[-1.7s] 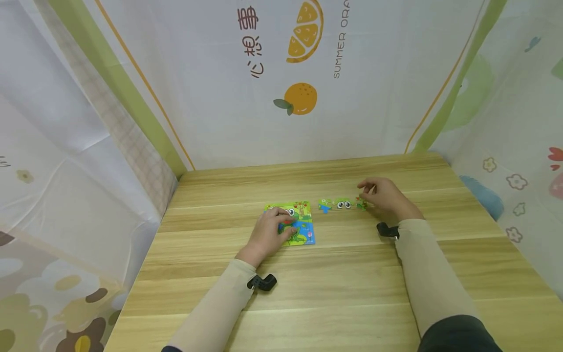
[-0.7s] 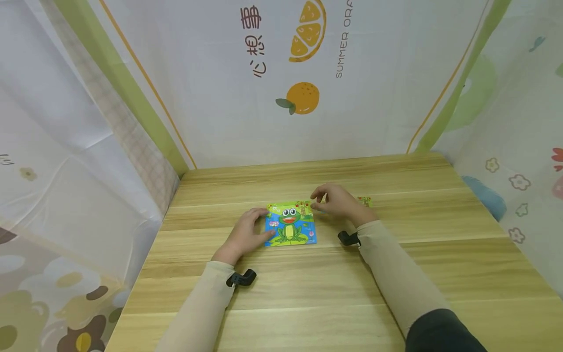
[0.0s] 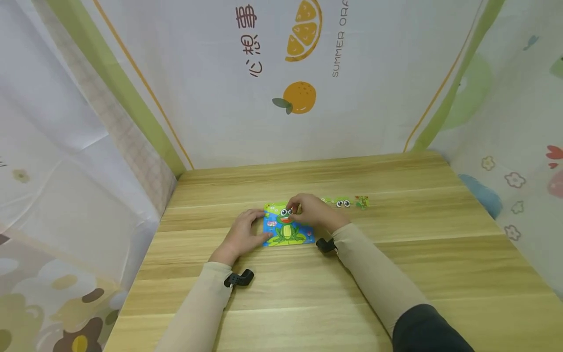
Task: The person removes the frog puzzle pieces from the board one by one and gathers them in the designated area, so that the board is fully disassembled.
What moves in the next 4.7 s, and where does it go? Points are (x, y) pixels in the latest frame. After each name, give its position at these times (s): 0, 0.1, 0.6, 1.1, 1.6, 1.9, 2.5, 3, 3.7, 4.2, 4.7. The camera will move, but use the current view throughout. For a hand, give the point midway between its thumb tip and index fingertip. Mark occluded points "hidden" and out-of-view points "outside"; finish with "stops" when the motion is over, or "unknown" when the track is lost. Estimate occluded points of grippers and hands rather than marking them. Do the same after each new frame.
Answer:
blue puzzle piece with pink lotus: (272, 224) (272, 224) (272, 224) (271, 224) (271, 223) (272, 223) (274, 222) (273, 221) (274, 222) (277, 221) (284, 218)
right hand: (284, 216) (281, 217) (275, 223) (275, 223) (275, 222) (275, 220) (275, 220) (275, 219) (278, 219) (281, 219) (288, 217)

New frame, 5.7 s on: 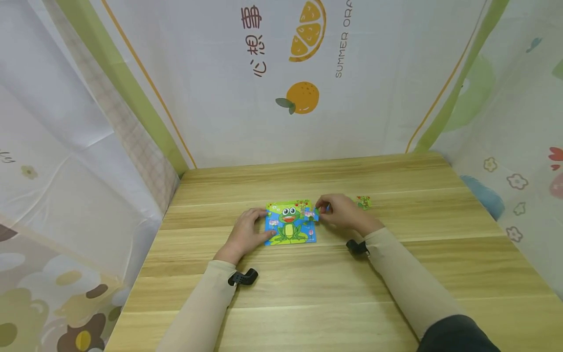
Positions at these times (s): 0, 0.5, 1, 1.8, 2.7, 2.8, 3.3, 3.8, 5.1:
blue puzzle piece with pink lotus: (311, 215) (320, 216) (323, 218) (327, 218) (326, 218) (327, 218) (326, 219) (326, 218) hidden
right hand: (314, 214) (323, 214) (327, 217) (330, 217) (330, 217) (330, 217) (330, 216) (326, 214) (290, 218)

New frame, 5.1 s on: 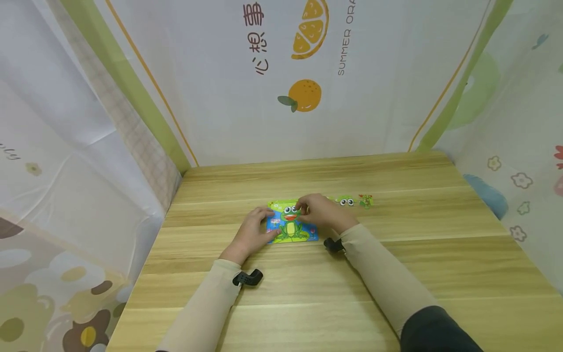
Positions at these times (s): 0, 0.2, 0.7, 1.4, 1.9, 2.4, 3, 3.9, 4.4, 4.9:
frog mouth puzzle piece: (291, 220) (291, 220) (291, 220) (290, 220) (291, 219) (290, 219) (291, 218) (295, 217) (305, 216) (319, 215)
left hand: (273, 223) (273, 223) (273, 223) (273, 223) (274, 224) (277, 229) stops
right hand: (292, 216) (291, 219) (290, 220) (290, 220) (290, 220) (292, 216) (291, 215) (296, 214) (305, 213) (318, 212)

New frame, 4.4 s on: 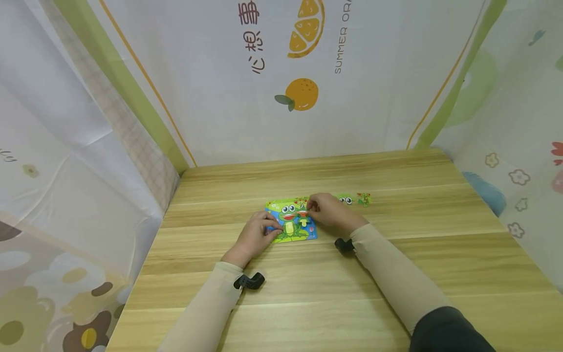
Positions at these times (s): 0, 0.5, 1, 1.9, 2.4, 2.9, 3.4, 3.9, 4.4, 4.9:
frog mouth puzzle piece: (304, 215) (317, 214) (330, 213) (346, 215) stops
left hand: (278, 232) (278, 232) (277, 232) (277, 232) (277, 232) (277, 232) (281, 230) (291, 232) stops
right hand: (303, 213) (316, 211) (331, 209) (349, 212) (350, 212) (349, 211) (335, 210) (311, 213) (301, 216) (301, 216)

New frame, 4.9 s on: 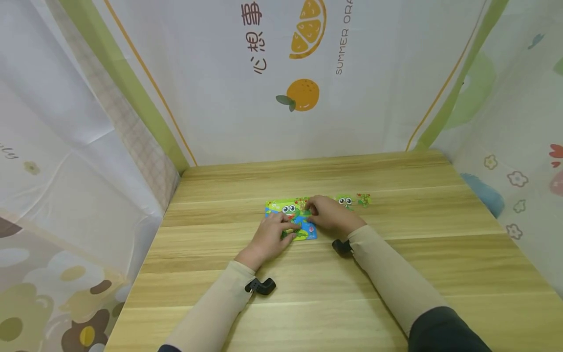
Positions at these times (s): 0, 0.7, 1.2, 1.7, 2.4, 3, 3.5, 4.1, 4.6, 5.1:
blue and green puzzle piece: (304, 218) (304, 218) (303, 217) (307, 215) (325, 210) (346, 209) (364, 213) (369, 216) stops
left hand: (294, 233) (295, 232) (295, 232) (295, 232) (295, 232) (279, 226) (264, 222) (266, 227) stops
right hand: (302, 215) (302, 211) (302, 211) (307, 208) (326, 205) (347, 204) (366, 207) (370, 211) (368, 210) (340, 208)

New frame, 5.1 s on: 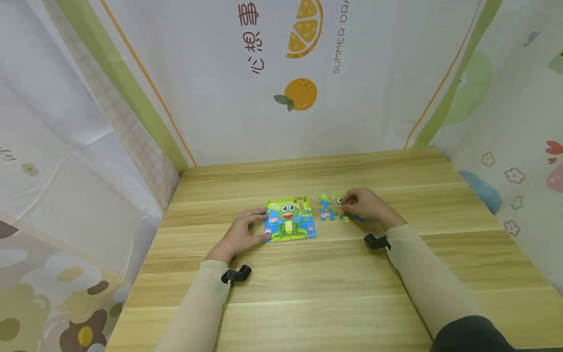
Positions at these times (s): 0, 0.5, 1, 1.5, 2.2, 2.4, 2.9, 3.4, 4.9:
lily pad corner puzzle piece: (274, 235) (274, 235) (274, 235) (274, 235) (273, 234) (273, 234) (274, 231) (276, 230) (329, 231)
right hand: (339, 207) (299, 215) (281, 225) (277, 231) (277, 230) (276, 231) (276, 230) (278, 227) (329, 229)

